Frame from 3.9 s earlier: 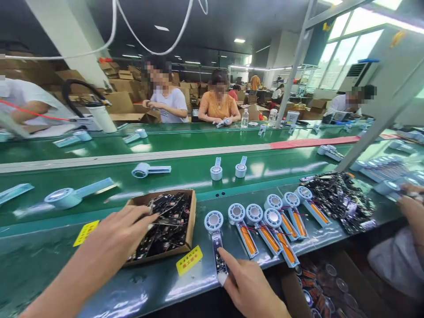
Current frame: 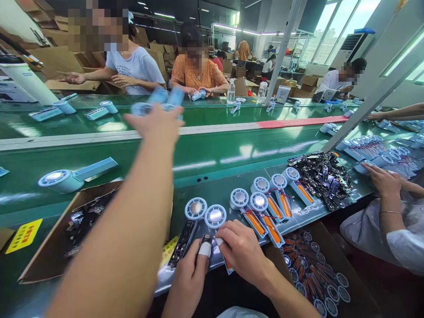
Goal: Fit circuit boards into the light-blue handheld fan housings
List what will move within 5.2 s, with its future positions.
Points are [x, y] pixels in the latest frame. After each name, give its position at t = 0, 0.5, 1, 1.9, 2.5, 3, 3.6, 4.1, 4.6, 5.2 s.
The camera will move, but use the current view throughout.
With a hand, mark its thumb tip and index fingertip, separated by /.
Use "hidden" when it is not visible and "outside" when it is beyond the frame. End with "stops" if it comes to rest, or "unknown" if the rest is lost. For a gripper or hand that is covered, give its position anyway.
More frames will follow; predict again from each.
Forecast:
light-blue handheld fan housing: [219, 232] [219, 233] [218, 234] [212, 237] [213, 237] [214, 236] [215, 240] stops
black circuit board: hidden [206, 246] [205, 248] [197, 248] [196, 251] [196, 253] [199, 246] [200, 252] [193, 259] [193, 262]
right hand: [221, 239]/[213, 242] [217, 240]/[214, 245] [217, 239]/[209, 242] [222, 256]/[205, 264] [232, 246]/[208, 251] [211, 243]/[202, 249] [214, 240]/[204, 246] [212, 242]/[207, 248] [215, 239]/[205, 243] [214, 242]/[206, 248]

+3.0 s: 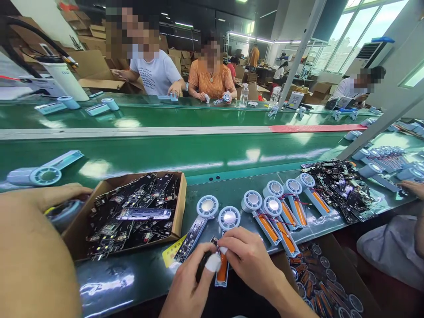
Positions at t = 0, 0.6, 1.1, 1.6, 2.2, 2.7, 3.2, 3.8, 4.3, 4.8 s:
light-blue handheld fan housing: [226, 237] [227, 242] [227, 242] [228, 242] [227, 243] [225, 241] [226, 245] [225, 248] [226, 247] [225, 244]
black circuit board: [208, 253] [211, 246] [211, 252] [204, 259] [204, 263] [208, 257] [207, 257] [211, 260] [204, 267] [208, 259]
left hand: [212, 256]/[217, 255] [210, 251]/[217, 255] [211, 264]/[215, 246] [211, 259]/[216, 246] [209, 260]/[214, 245] [211, 257]/[219, 248] [206, 262]/[212, 240] [205, 269]/[217, 247] [207, 266]/[213, 253] [206, 261]/[218, 250]
right hand: [223, 244]/[214, 249] [226, 241]/[216, 246] [226, 243]/[219, 249] [227, 240]/[217, 243] [227, 243]/[218, 248] [225, 243]/[214, 248] [247, 256]/[235, 243] [223, 245]/[218, 247] [225, 249]/[218, 254] [224, 244]/[213, 247]

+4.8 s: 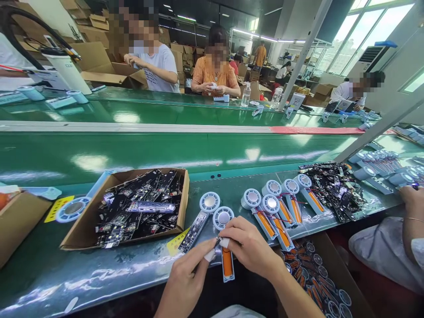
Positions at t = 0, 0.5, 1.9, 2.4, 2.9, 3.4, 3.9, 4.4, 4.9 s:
light-blue handheld fan housing: [226, 238] [227, 237] [226, 228] [227, 229] [231, 231] [227, 227] [229, 223] [234, 217] [233, 217]
black circuit board: [211, 250] [241, 264] [251, 244] [239, 259] [239, 242] [242, 246] [232, 236] [236, 225] [237, 224]
left hand: [209, 252]/[219, 243] [212, 257]/[218, 240] [229, 238]/[226, 222] [224, 236]/[225, 222] [228, 242]/[229, 223] [222, 231]/[221, 219] [225, 233]/[222, 220] [204, 233]/[202, 222] [206, 242]/[207, 229]
right hand: [225, 237]/[215, 239] [227, 242]/[225, 240] [246, 248]/[239, 231] [231, 268]/[237, 262] [237, 238]/[241, 265] [238, 252]/[235, 231] [236, 254]/[237, 225] [243, 238]/[242, 216] [243, 240]/[237, 226]

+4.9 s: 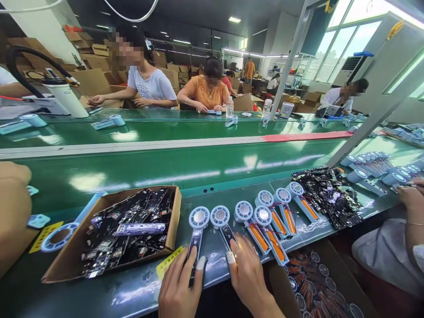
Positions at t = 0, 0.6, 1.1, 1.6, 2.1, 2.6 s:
left hand: [197, 263]/[197, 249] [202, 259]/[198, 240] stops
right hand: [236, 257]/[229, 242] [232, 254]/[227, 235] [231, 252]/[225, 234] [230, 251]/[225, 234] [231, 251]/[225, 235] [231, 255]/[226, 237]

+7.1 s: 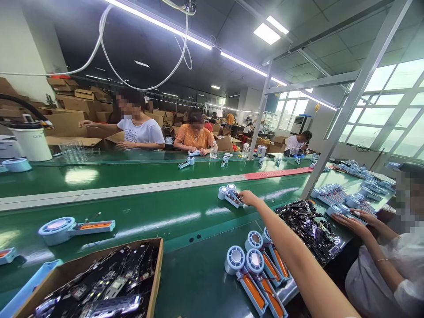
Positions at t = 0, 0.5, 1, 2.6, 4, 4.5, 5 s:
light-blue handheld fan housing: [228, 196] [249, 199] stops
light-blue handheld fan housing: [235, 193] [254, 198] stops
black circuit board: [238, 197] [257, 201] stops
light-blue handheld fan housing: [244, 276] [244, 276] [248, 273] [211, 278] [208, 317] stops
light-blue handheld fan housing: [264, 281] [264, 281] [265, 274] [237, 276] stops
right hand: [236, 201]/[237, 198] [252, 197]/[250, 197] [253, 285]/[256, 255] [221, 286]/[212, 289] [214, 317]/outside outside [212, 317]/outside

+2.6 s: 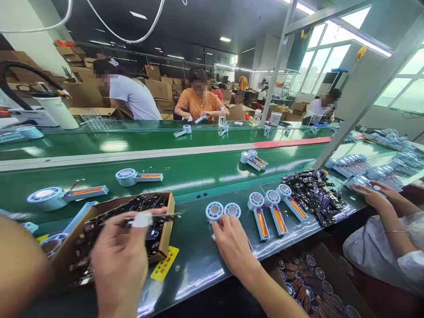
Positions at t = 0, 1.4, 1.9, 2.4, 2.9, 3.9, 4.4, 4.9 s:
light-blue handheld fan housing: [218, 226] [215, 251] [215, 251] [213, 251] [213, 251] [218, 245] [209, 249] [209, 249]
black circuit board: hidden [196, 258] [192, 253] [186, 256] [192, 266] [204, 253] [189, 261] [192, 260]
right hand: [223, 232]/[215, 233] [214, 252]/[210, 254] [210, 262]/[209, 263] [213, 251]/[202, 253] [209, 248]/[203, 255] [211, 248]/[198, 252] [227, 245]/[219, 233] [222, 242]/[213, 235]

